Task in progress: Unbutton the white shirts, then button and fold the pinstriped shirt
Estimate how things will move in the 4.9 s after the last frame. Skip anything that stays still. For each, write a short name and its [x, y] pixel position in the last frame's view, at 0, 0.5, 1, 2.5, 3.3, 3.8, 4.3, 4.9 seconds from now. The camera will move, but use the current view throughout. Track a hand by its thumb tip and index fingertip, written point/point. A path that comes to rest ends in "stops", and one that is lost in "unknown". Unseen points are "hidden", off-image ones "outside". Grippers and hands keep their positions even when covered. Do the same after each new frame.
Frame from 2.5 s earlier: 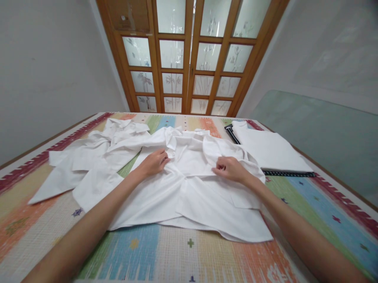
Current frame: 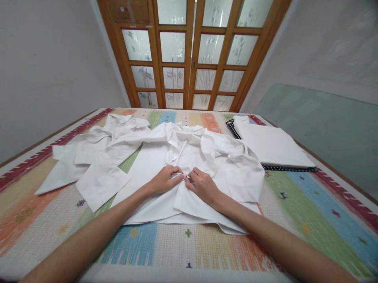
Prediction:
white button-up shirt: [187, 178] [187, 178] [186, 179] [167, 193] [59, 111] [78, 153] [73, 152] [64, 150]
white button-up shirt: [273, 144] [273, 144] [273, 144] [273, 144] [273, 144] [273, 144] [273, 143] [275, 129]
left hand: [183, 177]/[184, 178] [183, 177]/[187, 176] [182, 178]/[185, 179] [182, 174]/[179, 141] [69, 91]/[79, 76] [110, 144]/[109, 121] unknown
right hand: [188, 178]/[189, 182] [188, 179]/[188, 181] [193, 175]/[193, 179] [179, 156]/[173, 162] [205, 168]/[204, 173] [246, 145]/[252, 141] [250, 148]/[254, 151] [297, 102]/[292, 105]

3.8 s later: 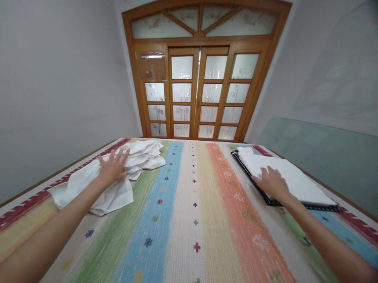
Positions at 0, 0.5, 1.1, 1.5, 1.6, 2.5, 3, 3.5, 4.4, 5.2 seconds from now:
white button-up shirt: [282, 177] [282, 176] [275, 163] [225, 198] [220, 221] [213, 229] [203, 231] [210, 236] [180, 202] [189, 206]
right hand: [254, 177]/[259, 172] [258, 180]/[265, 183] [288, 141]/[285, 143] [245, 149]/[246, 152] [226, 165]/[225, 165] [205, 196]/[199, 195] [186, 227]/[183, 216] [212, 176]/[200, 161] [216, 173]/[215, 175] [247, 230]/[241, 238]

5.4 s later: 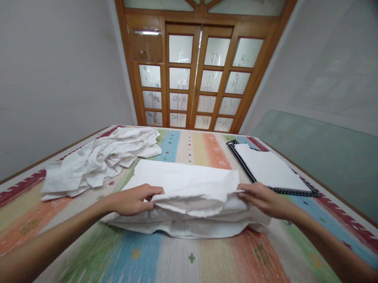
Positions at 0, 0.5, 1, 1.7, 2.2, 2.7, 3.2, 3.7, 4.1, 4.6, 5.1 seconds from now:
white button-up shirt: [189, 198] [191, 203] [189, 204] [191, 201] [190, 199] [190, 207] stops
left hand: [154, 206]/[157, 207] [163, 159]/[158, 151] [154, 189]/[136, 194] [114, 155]/[115, 152] unknown
right hand: [239, 194]/[245, 204] [222, 165]/[231, 158] [242, 200]/[243, 193] [278, 165]/[272, 162] [271, 154]/[268, 154] [259, 171]/[248, 165] [192, 178]/[191, 169] [195, 176]/[193, 173] [194, 176]/[193, 176] [190, 177]/[192, 177] [193, 176]/[194, 178]

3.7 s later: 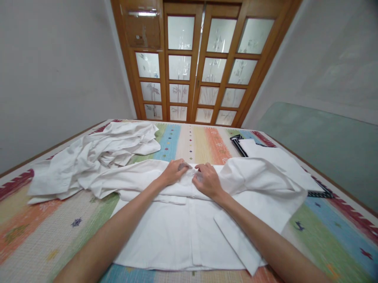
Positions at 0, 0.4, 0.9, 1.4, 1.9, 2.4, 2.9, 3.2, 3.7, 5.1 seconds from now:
left hand: [188, 168]/[187, 170] [188, 175]/[188, 175] [190, 174]/[187, 176] [190, 175]/[189, 176] [191, 175]/[187, 178] [191, 173]/[185, 177] [191, 174]/[185, 177] [192, 174]/[186, 177] [190, 168]/[184, 172] [192, 171]/[194, 175]
right hand: [196, 176]/[195, 172] [196, 176]/[195, 176] [191, 177]/[193, 177] [195, 176]/[195, 178] [194, 176]/[194, 179] [192, 176]/[193, 178] [194, 175]/[194, 179] [196, 175]/[195, 180] [203, 168]/[202, 173] [197, 173]/[198, 172]

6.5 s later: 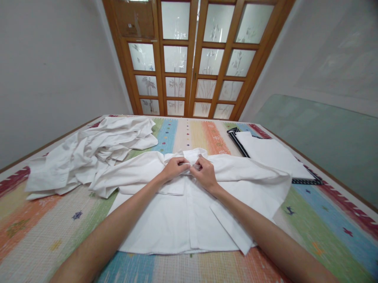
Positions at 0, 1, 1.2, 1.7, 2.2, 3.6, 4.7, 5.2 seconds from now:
left hand: [190, 166]/[190, 168] [192, 166]/[193, 167] [192, 166]/[193, 166] [191, 166]/[192, 166] [191, 166]/[192, 166] [186, 155]/[186, 157] [183, 151]/[189, 146] [184, 156]/[186, 152]
right hand: [193, 167]/[198, 170] [194, 168]/[197, 174] [194, 168]/[196, 172] [193, 168]/[197, 173] [193, 167]/[196, 173] [205, 157]/[206, 163] [191, 147]/[186, 145] [191, 151]/[190, 152]

